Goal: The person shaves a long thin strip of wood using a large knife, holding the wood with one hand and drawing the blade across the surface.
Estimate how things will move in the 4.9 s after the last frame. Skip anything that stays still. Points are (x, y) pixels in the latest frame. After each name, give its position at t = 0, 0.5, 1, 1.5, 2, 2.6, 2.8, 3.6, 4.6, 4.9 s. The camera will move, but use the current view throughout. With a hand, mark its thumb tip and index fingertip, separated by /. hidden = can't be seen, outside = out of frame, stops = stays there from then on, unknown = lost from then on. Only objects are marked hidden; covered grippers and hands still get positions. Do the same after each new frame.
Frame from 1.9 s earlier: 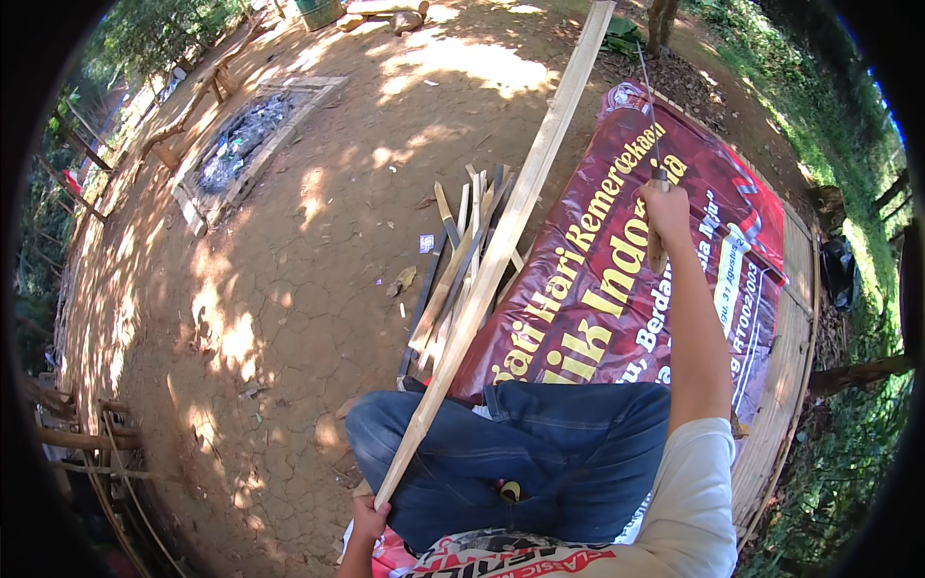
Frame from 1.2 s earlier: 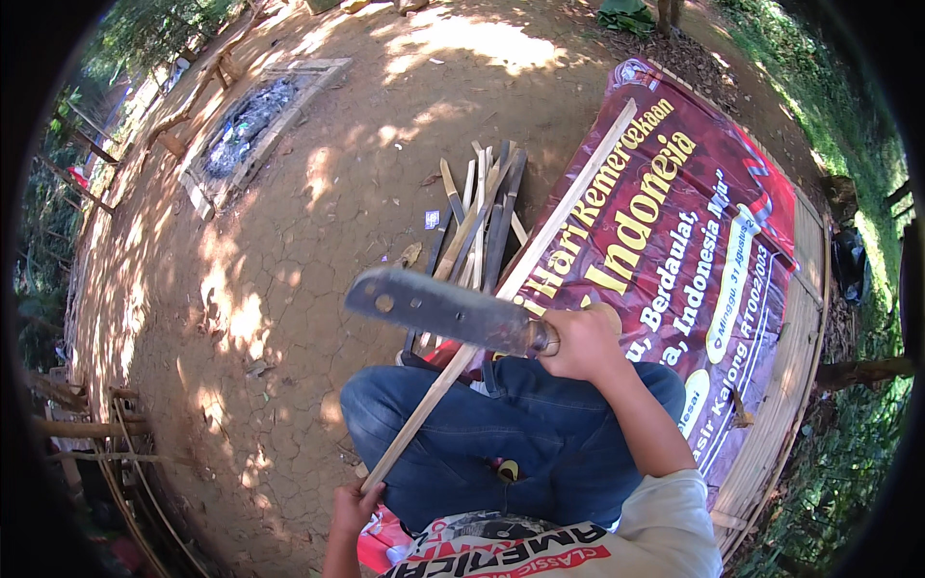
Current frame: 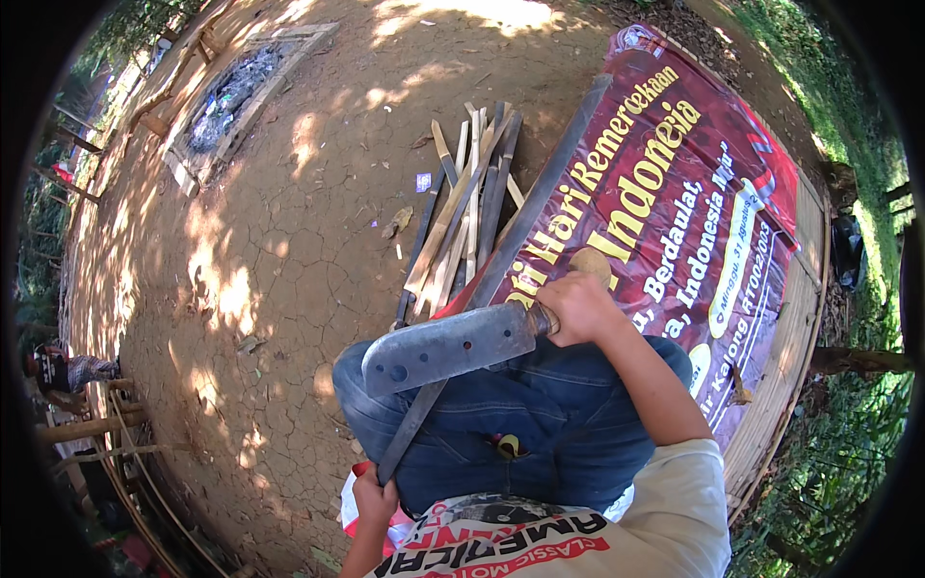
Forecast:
large knife with perforated blade and wooden handle: (481, 338) (605, 173) (516, 261) (614, 147) (557, 206) (479, 346) (484, 320) (580, 155) (522, 240) (519, 212)
long thin bamboo strip: (496, 269) (502, 253) (515, 233) (516, 248) (503, 253) (503, 242) (498, 232) (496, 241) (513, 263) (494, 260)
right hand: (550, 325)/(551, 306) (637, 231)/(641, 220) (586, 261)/(588, 246) (635, 207)/(641, 202) (616, 249)/(624, 235) (547, 355)/(555, 342) (554, 327)/(559, 312) (623, 214)/(631, 206) (595, 262)/(597, 249) (594, 221)/(598, 208)

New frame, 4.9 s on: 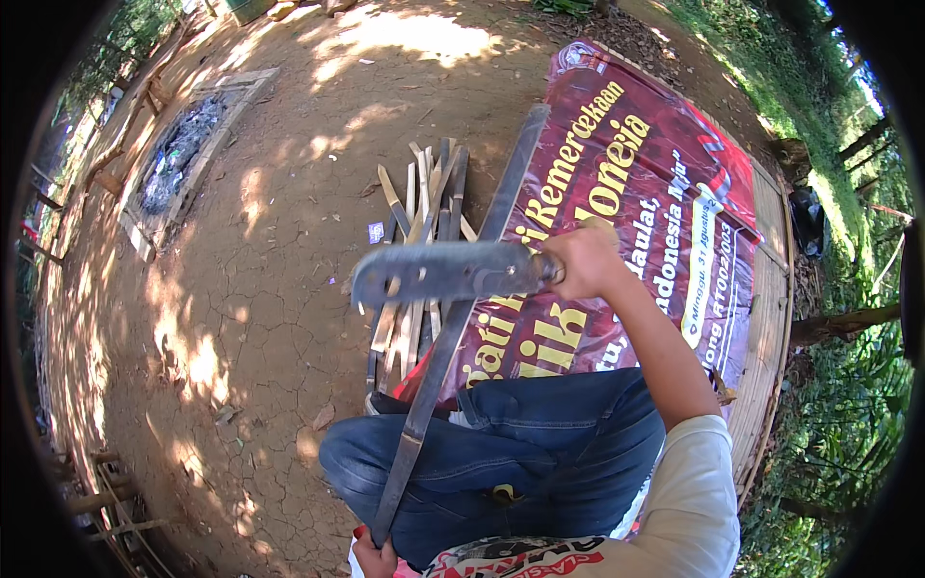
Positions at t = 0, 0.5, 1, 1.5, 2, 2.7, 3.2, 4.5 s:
large knife with perforated blade and wooden handle: (480, 270) (583, 212) (645, 264) (576, 290) (558, 302) (648, 306) (666, 321) (604, 363)
long thin bamboo strip: (458, 312) (503, 292) (467, 305) (488, 327) (489, 323) (543, 364) (548, 384) (527, 373)
left hand: (383, 538)/(382, 541) (383, 535)/(369, 528) (383, 533)/(383, 538) (380, 529)/(377, 536) (378, 527)/(366, 527) (362, 526)/(344, 528) (354, 522)/(339, 528) (350, 524)/(335, 531)
right hand: (558, 269)/(561, 255) (620, 271)/(626, 264) (603, 354)/(602, 335) (568, 380)/(573, 366) (567, 389)/(570, 377) (632, 388)/(631, 377) (645, 400)/(648, 388) (584, 447)/(587, 435)

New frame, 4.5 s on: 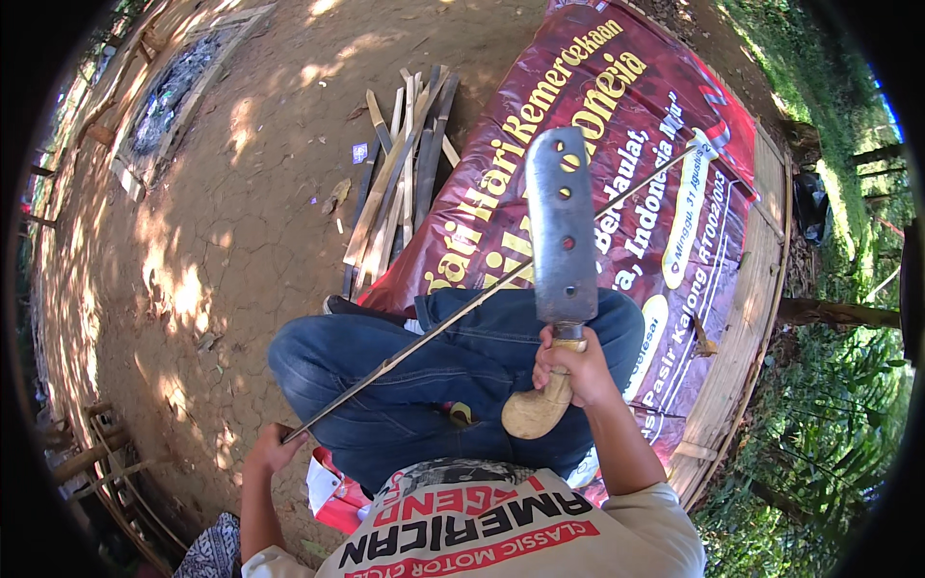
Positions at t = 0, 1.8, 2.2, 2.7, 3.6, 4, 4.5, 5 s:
large knife with perforated blade and wooden handle: (565, 269) (450, 244) (393, 305) (496, 119) (409, 212) (423, 172) (417, 187) (537, 47)
long thin bamboo strip: (494, 289) (455, 225) (446, 226) (432, 217) (397, 201) (402, 216) (411, 205) (421, 204)
left hand: (303, 437)/(290, 445) (336, 436)/(329, 459) (336, 437)/(334, 449) (333, 436)/(333, 456) (335, 440)/(331, 456) (335, 438)/(332, 454) (337, 439)/(332, 442) (337, 439)/(335, 452)
right hand: (538, 361)/(543, 348) (477, 329)/(485, 295) (473, 325)/(463, 293) (543, 177)/(556, 170) (481, 201)/(478, 189) (500, 171)/(504, 157) (500, 200)/(501, 189) (567, 98)/(575, 96)

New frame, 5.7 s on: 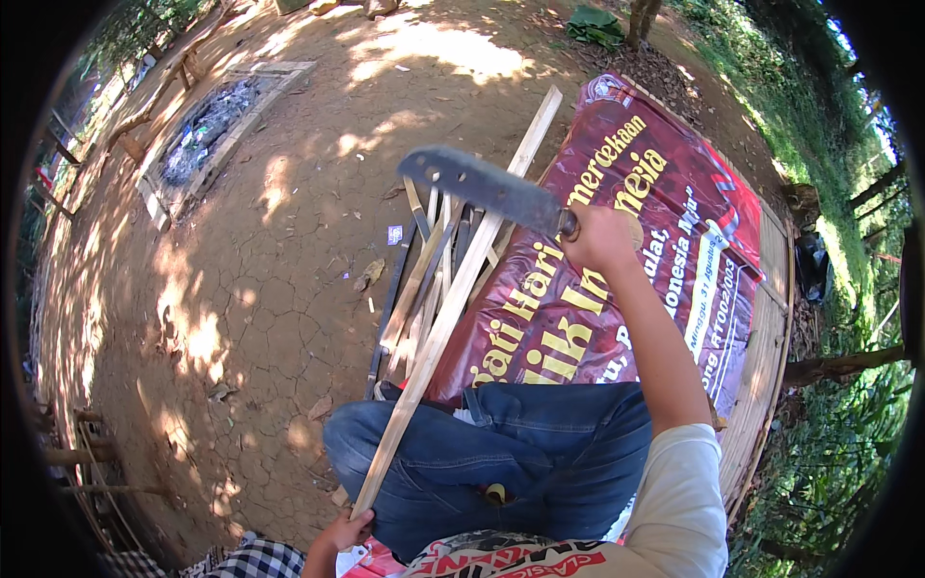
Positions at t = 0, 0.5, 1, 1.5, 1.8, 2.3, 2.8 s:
large knife with perforated blade and wooden handle: (516, 198) (527, 181) (536, 179) (503, 267) (528, 291) (557, 322) (594, 313)
long thin bamboo strip: (458, 292) (456, 284) (450, 301) (456, 317) (462, 355) (484, 377) (508, 377)
black and white checkered cloth: (257, 559) (257, 559) (257, 559) (257, 559) (257, 559) (206, 495) (160, 392)
left hand: (371, 511)/(364, 520) (373, 509)/(361, 520) (372, 507)/(359, 521) (369, 506)/(359, 522) (330, 513)/(336, 514) (175, 506)/(174, 496) (64, 395)/(67, 374)
right hand: (566, 236)/(573, 225) (570, 235)/(579, 225) (561, 239)/(567, 233) (460, 344)/(468, 336) (474, 345)/(481, 341) (507, 354)/(511, 350) (540, 343)/(550, 336)

